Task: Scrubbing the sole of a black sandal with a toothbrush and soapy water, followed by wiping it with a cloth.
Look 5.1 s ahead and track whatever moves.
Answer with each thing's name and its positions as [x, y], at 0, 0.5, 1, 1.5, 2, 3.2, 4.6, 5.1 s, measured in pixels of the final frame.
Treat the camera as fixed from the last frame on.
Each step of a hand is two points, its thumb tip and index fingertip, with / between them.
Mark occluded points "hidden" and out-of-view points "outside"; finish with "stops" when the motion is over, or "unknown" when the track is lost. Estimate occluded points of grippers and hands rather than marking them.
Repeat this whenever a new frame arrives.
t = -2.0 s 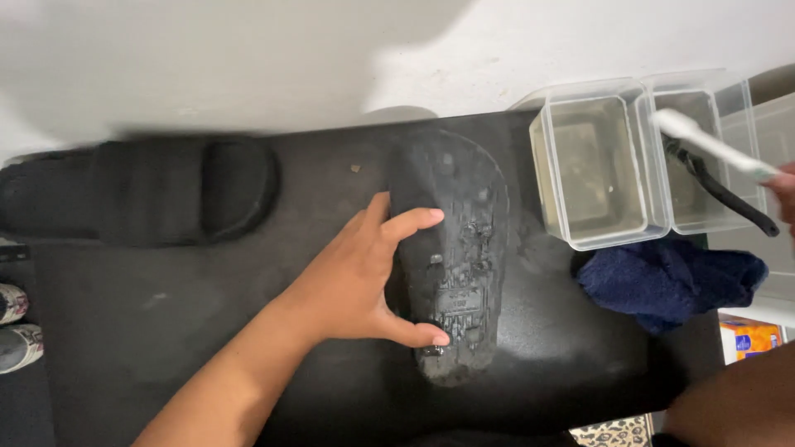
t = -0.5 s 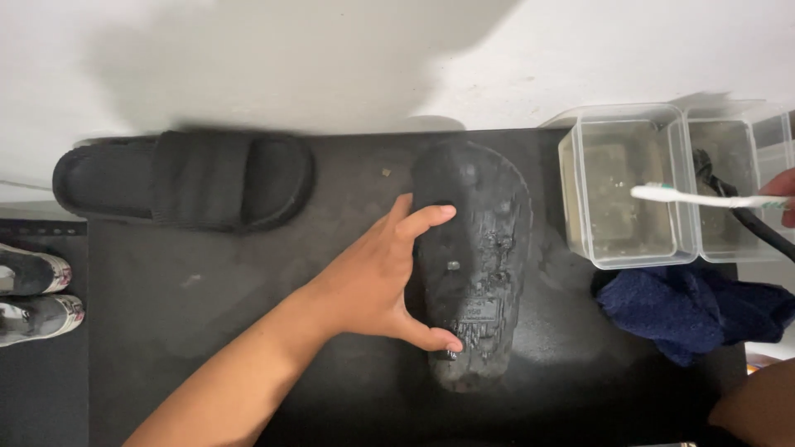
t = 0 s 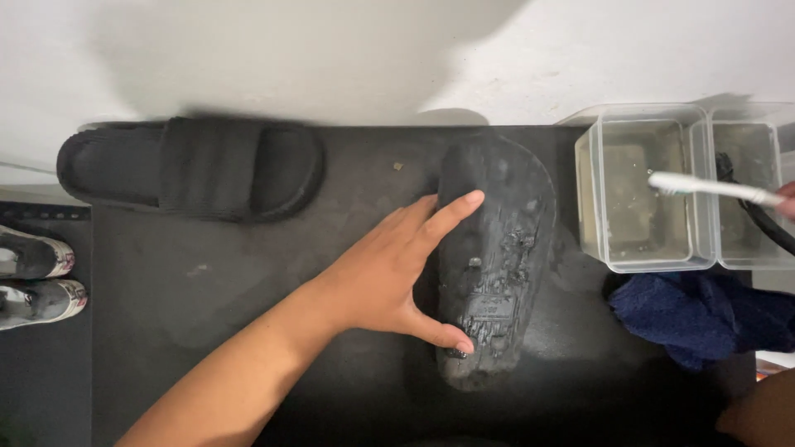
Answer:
white toothbrush: hidden hidden [526, 252] [514, 264] [549, 281] [586, 245] [513, 246] [518, 248]
left hand: [465, 353]/[478, 198] [467, 350]/[476, 203] [468, 350]/[470, 197] [466, 348]/[468, 195] [466, 347]/[469, 196] [468, 340]/[469, 193] [468, 341]/[468, 195] [467, 338]/[460, 194]

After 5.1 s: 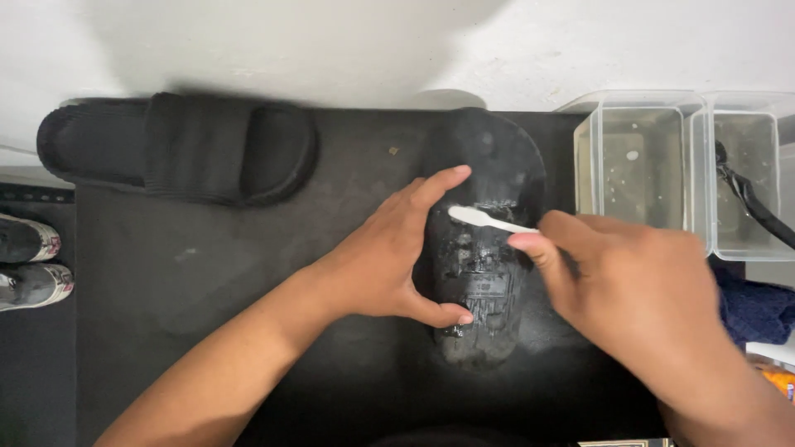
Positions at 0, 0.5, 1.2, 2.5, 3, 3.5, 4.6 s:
white toothbrush: [518, 228] [494, 235] [575, 218] [534, 262] [519, 278] [522, 263] [584, 262]
left hand: [465, 319]/[461, 172] [466, 320]/[460, 174] [463, 318]/[458, 187] [465, 320]/[464, 187] [465, 323]/[466, 187] [464, 321]/[464, 187] [465, 324]/[466, 193]
right hand: [523, 239]/[568, 265] [500, 249]/[552, 274] [587, 225]/[627, 252] [560, 273]/[567, 254] [548, 287]/[556, 287] [554, 279]/[565, 283] [607, 271]/[619, 273]

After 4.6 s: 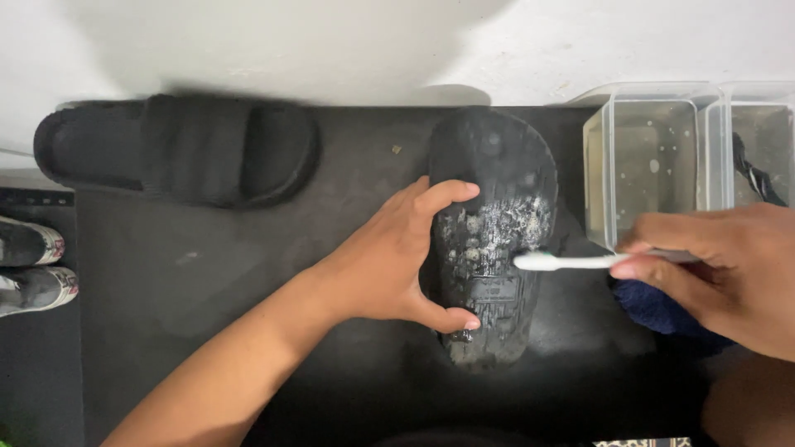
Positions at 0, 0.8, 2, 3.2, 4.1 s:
white toothbrush: [593, 262] [611, 258] [608, 262] [600, 249] [573, 220]
right hand: [617, 272]/[629, 273] [628, 267]/[643, 274] [643, 267]/[603, 251] [633, 268]/[600, 254] [599, 242]/[603, 230]

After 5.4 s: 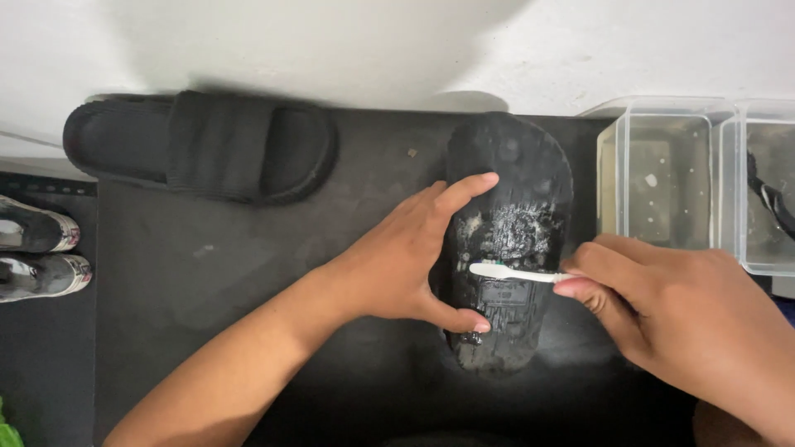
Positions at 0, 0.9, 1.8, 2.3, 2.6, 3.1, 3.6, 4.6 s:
white toothbrush: [544, 277] [534, 239] [564, 272] [602, 280] [546, 283] [519, 276] [515, 269] [611, 234]
right hand: [573, 294]/[577, 288] [556, 252]/[577, 248] [585, 283]/[605, 285] [615, 289]/[638, 291] [567, 299]/[595, 302] [534, 294]/[558, 289] [530, 293]/[559, 286] [622, 253]/[635, 259]

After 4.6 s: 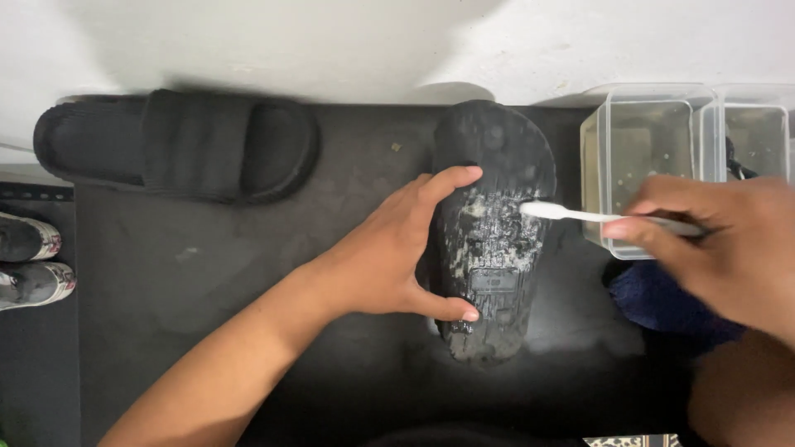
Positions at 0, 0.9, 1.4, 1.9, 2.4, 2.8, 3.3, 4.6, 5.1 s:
white toothbrush: [599, 217] [588, 240] [589, 264] [574, 266] [594, 268] [595, 239] [590, 248] [567, 213] [522, 215]
left hand: [472, 320]/[476, 175] [470, 319]/[469, 177] [472, 320]/[474, 180] [472, 321]/[469, 180] [471, 321]/[473, 179] [472, 321]/[474, 180] [463, 320]/[452, 186] [474, 322]/[474, 165] [476, 320]/[468, 152]
right hand: [609, 235]/[622, 241] [608, 255]/[616, 263] [610, 272]/[631, 288] [592, 276]/[607, 291] [610, 275]/[624, 285] [615, 258]/[619, 262] [622, 259]/[606, 261] [587, 227]/[580, 229] [537, 232]/[552, 236]

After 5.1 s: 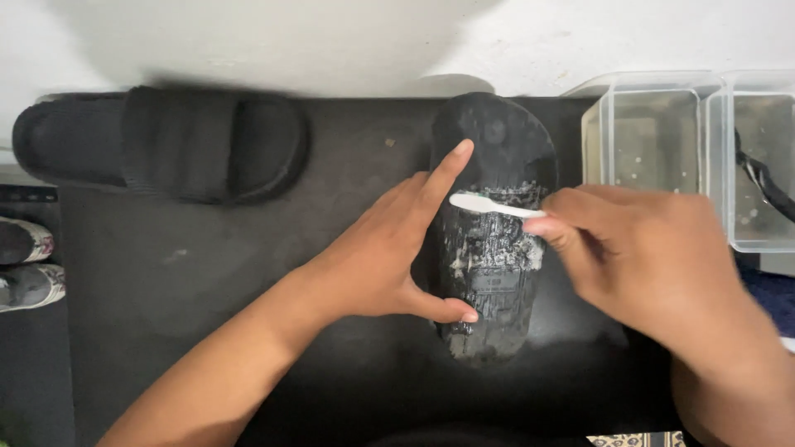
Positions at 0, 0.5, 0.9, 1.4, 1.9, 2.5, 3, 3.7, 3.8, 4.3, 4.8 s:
white toothbrush: [519, 212] [502, 229] [522, 206] [606, 229] [524, 269] [533, 252] [546, 215] [548, 238] [572, 210] [590, 266] [514, 277]
left hand: [472, 320]/[463, 147] [472, 322]/[461, 146] [471, 324]/[464, 150] [469, 325]/[464, 157] [469, 322]/[461, 158] [468, 323]/[461, 160] [468, 325]/[465, 158] [467, 326]/[461, 162] stops
right hand: [534, 230]/[551, 234] [516, 249]/[537, 252] [536, 219]/[555, 233] [622, 240]/[639, 255] [542, 286]/[555, 291] [547, 265]/[575, 274] [560, 224]/[589, 242] [578, 258]/[575, 270] [586, 227]/[612, 246] [601, 273]/[632, 292] [532, 286]/[564, 307]

